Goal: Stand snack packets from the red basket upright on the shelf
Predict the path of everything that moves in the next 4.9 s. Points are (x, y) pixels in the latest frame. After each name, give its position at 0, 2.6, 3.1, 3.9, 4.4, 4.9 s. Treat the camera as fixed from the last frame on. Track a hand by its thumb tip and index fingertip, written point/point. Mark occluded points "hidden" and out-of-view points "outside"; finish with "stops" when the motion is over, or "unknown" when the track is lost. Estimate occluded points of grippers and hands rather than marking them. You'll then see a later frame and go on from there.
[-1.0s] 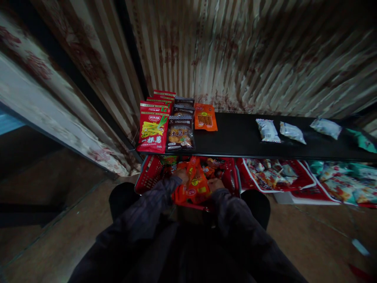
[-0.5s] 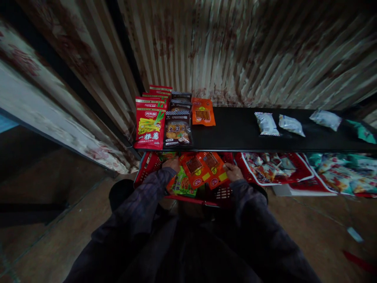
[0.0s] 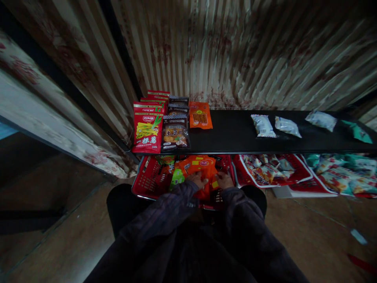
orange snack packet: (201, 176) (192, 181) (195, 181) (200, 174) (202, 166) (205, 164)
left hand: (205, 180)/(200, 172) (188, 170)/(187, 170) (188, 175)/(187, 173) (195, 172)/(194, 171) (195, 166)/(194, 165) (196, 178)/(200, 164)

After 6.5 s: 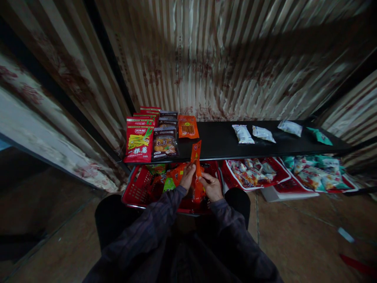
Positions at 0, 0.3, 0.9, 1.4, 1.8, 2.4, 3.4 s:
orange snack packet: (196, 163) (192, 164) (191, 171) (195, 177) (196, 176) (195, 173) (197, 172)
left hand: (194, 166)/(196, 164) (198, 168)/(197, 167) (187, 169)/(190, 168) (189, 173)/(192, 173) (189, 178)/(189, 174) (188, 175)/(188, 171) (194, 174)/(194, 171)
right hand: (198, 177)/(197, 174) (193, 181)/(189, 179) (203, 171)/(202, 169) (207, 169)/(207, 169) (207, 167)/(207, 168) (206, 174)/(206, 173) (205, 175)/(204, 170)

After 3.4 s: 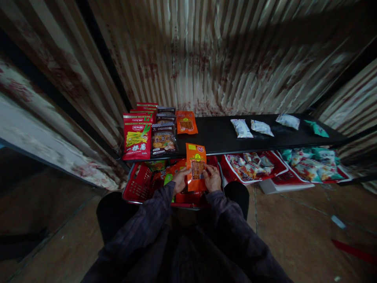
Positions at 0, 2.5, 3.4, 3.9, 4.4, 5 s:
orange snack packet: (197, 167) (196, 156) (190, 133) (187, 126) stops
left hand: (193, 170)/(194, 166) (187, 159)/(185, 163) (184, 139)/(182, 134) (183, 134)/(184, 128) (183, 135)/(182, 130) (186, 135)/(182, 132)
right hand: (205, 171)/(203, 165) (205, 157)/(203, 158) (196, 135)/(198, 132) (193, 128)/(195, 125) (192, 129)/(191, 128) (194, 130)/(192, 127)

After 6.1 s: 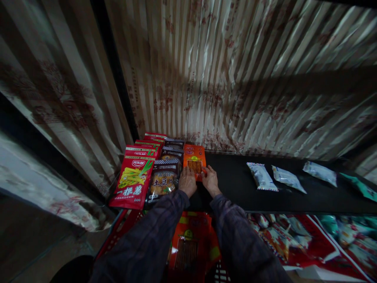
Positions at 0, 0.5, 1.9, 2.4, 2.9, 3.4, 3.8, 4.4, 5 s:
orange snack packet: (187, 250) (187, 250) (189, 241) (190, 246) (192, 247) (197, 245) (199, 238) (202, 232) (206, 227)
left hand: (192, 179)/(192, 169) (202, 206)/(205, 201) (175, 237)/(177, 238) (176, 226)/(176, 233) (184, 239)/(178, 242) (188, 239)/(183, 242) unknown
right hand: (203, 172)/(201, 167) (207, 205)/(199, 197) (202, 237)/(202, 233) (199, 244)/(202, 246) (203, 245)/(206, 243) (208, 241)/(210, 237) (212, 241)/(214, 237) (213, 243)/(216, 238) unknown

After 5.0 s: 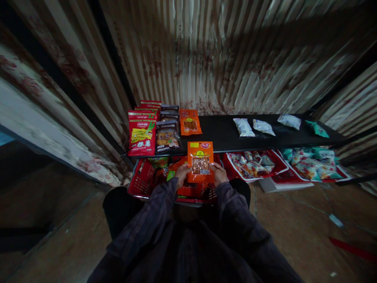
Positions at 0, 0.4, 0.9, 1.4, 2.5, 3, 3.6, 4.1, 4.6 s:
orange snack packet: (200, 163) (199, 160) (199, 157) (200, 157) (199, 155) (196, 156) (192, 161) (195, 166) (196, 167)
left hand: (195, 169)/(193, 166) (194, 166)/(193, 163) (194, 164)/(192, 160) (195, 164)/(193, 160) (194, 164)/(192, 156) (190, 156)/(196, 157) (189, 158)/(194, 160) (190, 159)/(196, 163) unknown

